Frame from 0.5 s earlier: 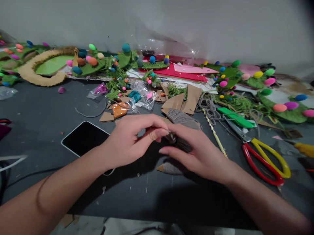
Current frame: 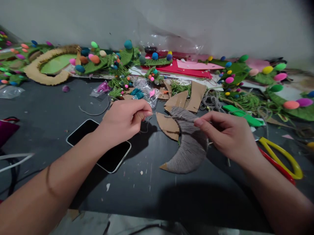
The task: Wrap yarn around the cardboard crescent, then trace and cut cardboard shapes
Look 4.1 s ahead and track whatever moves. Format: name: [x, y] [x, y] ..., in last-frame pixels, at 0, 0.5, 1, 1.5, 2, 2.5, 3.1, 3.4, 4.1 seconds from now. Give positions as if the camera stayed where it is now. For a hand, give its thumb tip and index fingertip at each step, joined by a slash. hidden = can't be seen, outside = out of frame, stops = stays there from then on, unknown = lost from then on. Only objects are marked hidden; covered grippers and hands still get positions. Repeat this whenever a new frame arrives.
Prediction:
grey yarn strand: [173, 117] [173, 116] [183, 125] [177, 133] [177, 130] [195, 127] [201, 115] [201, 115] [202, 121]
left hand: [143, 111]/[146, 117] [142, 110]/[144, 116] [175, 139]/[181, 121] [176, 138]/[180, 130] [166, 132]/[172, 133] [164, 131]/[167, 134] [159, 120]/[149, 134] [159, 120]/[151, 133] [156, 123]/[144, 133]
right hand: [195, 120]/[199, 130] [201, 118]/[206, 122] [197, 119]/[197, 124] [185, 135]/[177, 129] [189, 125]/[190, 129] [213, 113]/[206, 124] [239, 105]/[225, 113] [236, 102]/[228, 112] [233, 103]/[226, 113]

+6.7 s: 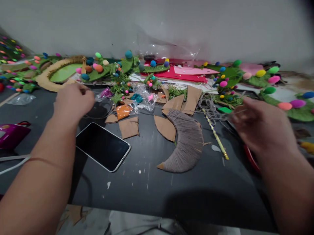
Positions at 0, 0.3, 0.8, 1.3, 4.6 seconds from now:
grey yarn strand: hidden [194, 137] [182, 140] [171, 140] [171, 117]

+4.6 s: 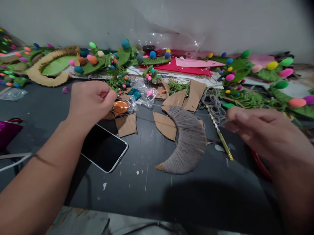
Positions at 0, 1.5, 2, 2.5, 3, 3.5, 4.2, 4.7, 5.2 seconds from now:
grey yarn strand: [172, 114] [179, 139] [172, 147] [175, 140] [173, 141] [172, 136] [170, 129] [172, 126] [177, 141]
left hand: [109, 93]/[99, 102] [176, 141]/[181, 142] [168, 142]/[169, 148] [169, 140]/[167, 147] [171, 142]/[168, 149] [162, 130]/[159, 137] [152, 118]/[149, 125] [157, 122]/[152, 129] [172, 148]/[178, 122]
right hand: [232, 115]/[236, 128] [191, 138]/[186, 151] [180, 159]/[177, 159] [182, 137]/[181, 134] [176, 142]/[174, 142] [184, 142]/[186, 145] [192, 135]/[195, 142] [196, 129]/[195, 133] [181, 142]/[181, 142]

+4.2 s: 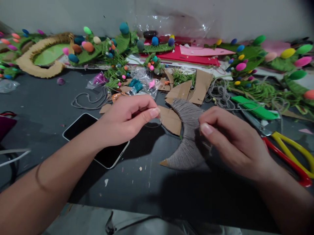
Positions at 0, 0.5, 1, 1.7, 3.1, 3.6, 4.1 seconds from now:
grey yarn strand: [177, 123] [179, 120] [183, 136] [182, 135] [185, 119] [179, 125] [184, 128]
scissors with red and yellow handles: [273, 143] [273, 143] [273, 143] [273, 143] [271, 144] [274, 150] [282, 165]
left hand: [156, 111]/[153, 119] [161, 115]/[156, 123] [178, 144]/[184, 116] [184, 137]/[182, 140] [177, 120]/[174, 123] [169, 125]/[167, 127] [174, 127]/[169, 128]
right hand: [201, 130]/[204, 137] [206, 122]/[204, 127] [188, 137]/[188, 137] [190, 141]/[181, 135] [273, 157]/[287, 161] unknown

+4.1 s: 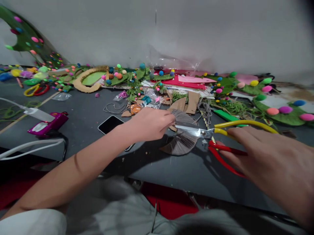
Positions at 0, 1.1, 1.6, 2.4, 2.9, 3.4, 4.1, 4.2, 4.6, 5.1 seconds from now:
grey yarn-wrapped cardboard crescent: [186, 137] [186, 137] [186, 137] [186, 137] [186, 137] [186, 137] [185, 137] [180, 131] [175, 124] [169, 151]
grey yarn strand: [176, 124] [142, 119] [147, 125] [173, 115] [178, 109] [174, 110] [180, 113] [182, 110] [188, 108] [185, 118]
scissors with red and yellow handles: [218, 138] [238, 134] [234, 136] stops
left hand: [169, 123]/[167, 124] [136, 124]/[140, 125] [143, 131]/[148, 130] [174, 114]/[171, 120] [166, 108]/[164, 114] [163, 108]/[168, 105] [175, 111]/[172, 100] [174, 104]/[171, 94] [179, 113]/[170, 115] [175, 144]/[167, 141]
right hand: [221, 148]/[239, 147] [235, 136]/[227, 130] [221, 108]/[220, 109] [174, 116]/[169, 117] [189, 107]/[189, 111] [180, 114]/[179, 115] [184, 115]/[186, 117] [186, 112]/[189, 115] [190, 109]/[192, 112] [193, 107]/[195, 108]

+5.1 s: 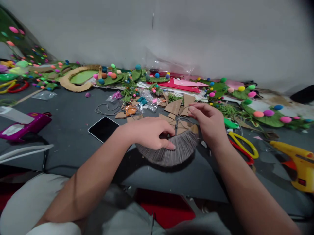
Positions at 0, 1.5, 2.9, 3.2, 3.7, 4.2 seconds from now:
grey yarn-wrapped cardboard crescent: [167, 154] [140, 120] [148, 116] [144, 112] [144, 95] [145, 110]
grey yarn strand: [183, 120] [177, 125] [179, 126] [177, 122] [178, 120] [180, 124]
left hand: [173, 146]/[165, 143] [172, 120]/[169, 120] [171, 120]/[178, 118] [167, 117]/[174, 116] [173, 114]/[181, 112] [180, 120]/[181, 113]
right hand: [190, 109]/[192, 110] [179, 121]/[177, 114] [187, 118]/[184, 116] [181, 122]/[180, 119] [186, 125]/[179, 119] [184, 119]/[183, 117]

